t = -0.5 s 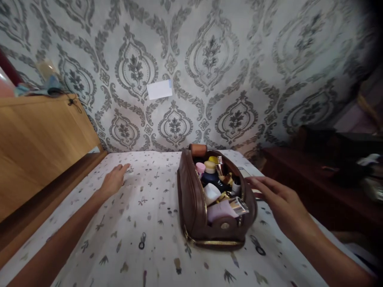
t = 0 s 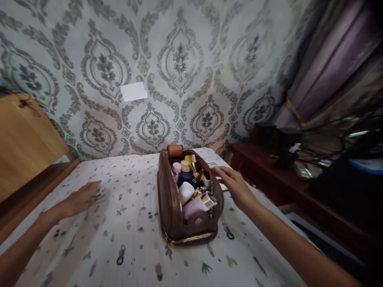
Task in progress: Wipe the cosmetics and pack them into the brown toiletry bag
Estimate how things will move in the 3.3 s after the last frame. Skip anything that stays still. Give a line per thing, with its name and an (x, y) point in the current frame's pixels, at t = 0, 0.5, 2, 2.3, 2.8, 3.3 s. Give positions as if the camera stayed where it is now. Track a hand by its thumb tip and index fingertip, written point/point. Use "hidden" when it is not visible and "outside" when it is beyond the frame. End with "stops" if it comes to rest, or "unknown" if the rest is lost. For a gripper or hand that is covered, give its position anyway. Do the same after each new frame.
left hand: (94, 199)/(101, 182) (165, 144)/(168, 151) (178, 149)/(179, 145) (178, 154)/(180, 150) (181, 178)/(180, 180) (194, 210)/(192, 195)

